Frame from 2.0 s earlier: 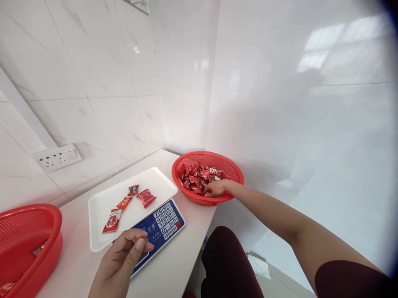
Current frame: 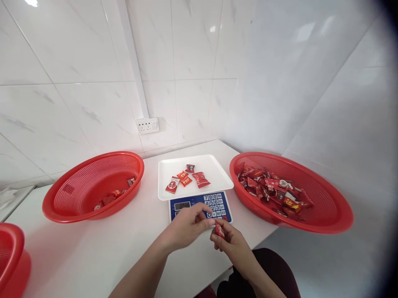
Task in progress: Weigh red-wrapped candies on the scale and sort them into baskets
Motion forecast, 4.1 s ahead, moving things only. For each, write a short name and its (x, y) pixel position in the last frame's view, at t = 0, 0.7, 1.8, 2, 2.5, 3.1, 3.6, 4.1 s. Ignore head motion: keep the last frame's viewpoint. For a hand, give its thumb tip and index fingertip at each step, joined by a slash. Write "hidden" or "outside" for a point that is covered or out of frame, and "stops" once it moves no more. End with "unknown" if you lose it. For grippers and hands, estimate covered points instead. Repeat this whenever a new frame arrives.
narrow red candy with white lettering: (219, 230) (215, 217) (195, 184) stops
left hand: (214, 220)/(214, 216) (213, 214)/(213, 212) (179, 185)/(172, 174) (176, 184)/(168, 173) (183, 180)/(178, 169) (179, 172)/(182, 167) (185, 171)/(183, 166) (256, 174)/(256, 162)
right hand: (210, 233)/(207, 222) (216, 221)/(212, 220) (201, 189)/(200, 176) (204, 202)/(199, 197) (207, 249)/(202, 251) (210, 250)/(203, 250) stops

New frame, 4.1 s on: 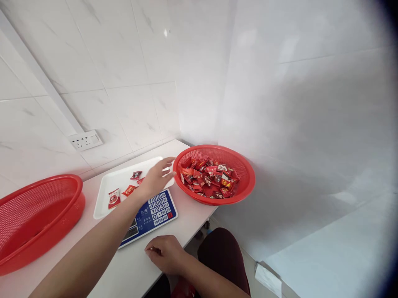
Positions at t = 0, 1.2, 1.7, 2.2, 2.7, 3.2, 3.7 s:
dark red candy packet: hidden hidden hidden (189, 158) (148, 175) (140, 171) (125, 178)
left hand: (174, 171)/(176, 160) (158, 251)/(164, 254) unknown
right hand: (151, 252)/(144, 255) (191, 192)/(185, 185) (203, 169)/(203, 168) (185, 159)/(184, 158) (149, 177)/(147, 178) (144, 173)/(141, 175) (131, 177)/(126, 178)

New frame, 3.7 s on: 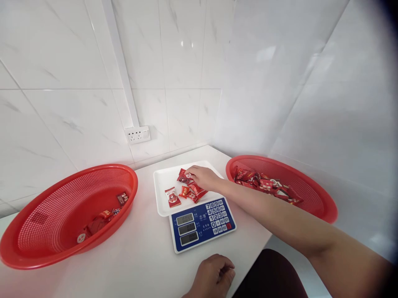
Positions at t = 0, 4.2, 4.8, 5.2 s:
red candy packet with white circle and black character: hidden (258, 174) (221, 240) (225, 245)
left hand: (231, 272)/(237, 270) (232, 269)/(235, 269) (221, 248)/(227, 258) (221, 251)/(228, 275)
right hand: (191, 176)/(184, 176) (261, 167)/(256, 168) (219, 241)/(220, 225) (228, 235)/(232, 253)

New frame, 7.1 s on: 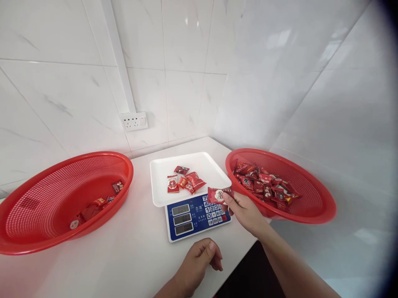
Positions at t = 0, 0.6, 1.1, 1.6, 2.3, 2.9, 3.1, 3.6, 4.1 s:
red candy packet with white circle and black character: (218, 195) (197, 165) (184, 166) (200, 171) (203, 193) (195, 185) (197, 184) (194, 179) (165, 167)
left hand: (215, 240)/(221, 259) (218, 244)/(224, 260) (220, 245)/(224, 261) stops
right hand: (222, 193)/(224, 206) (199, 167)/(201, 173) (190, 165)/(186, 165) (206, 172)/(203, 175) (212, 191)/(204, 191) (198, 185)/(191, 185) (200, 185)/(194, 185) (196, 179)/(191, 178) (170, 164)/(167, 169)

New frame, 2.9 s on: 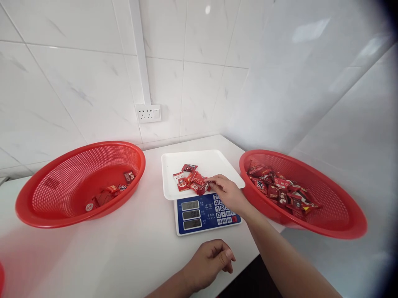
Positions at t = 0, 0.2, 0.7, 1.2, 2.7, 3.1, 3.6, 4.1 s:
red candy packet with white circle and black character: (208, 181) (210, 181) (208, 176) (178, 161) (197, 173) stops
left hand: (232, 249)/(234, 262) (232, 249)/(234, 262) (232, 249)/(234, 262) (232, 248)/(233, 260) (196, 182)/(194, 173) (210, 188)/(197, 166) (184, 189)/(185, 171) (196, 169)/(193, 162)
right hand: (211, 182)/(203, 181) (213, 182)/(206, 181) (209, 175)/(203, 175) (182, 158)/(179, 163) (226, 245)/(222, 252) stops

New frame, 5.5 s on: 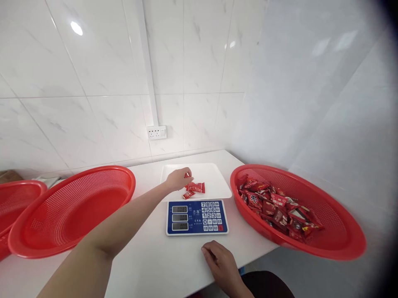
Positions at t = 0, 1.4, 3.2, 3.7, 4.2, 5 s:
wide red candy packet: (198, 187) (189, 191) hidden hidden hidden hidden
left hand: (192, 178)/(190, 179) (190, 199)/(186, 193) (222, 267)/(229, 271) unknown

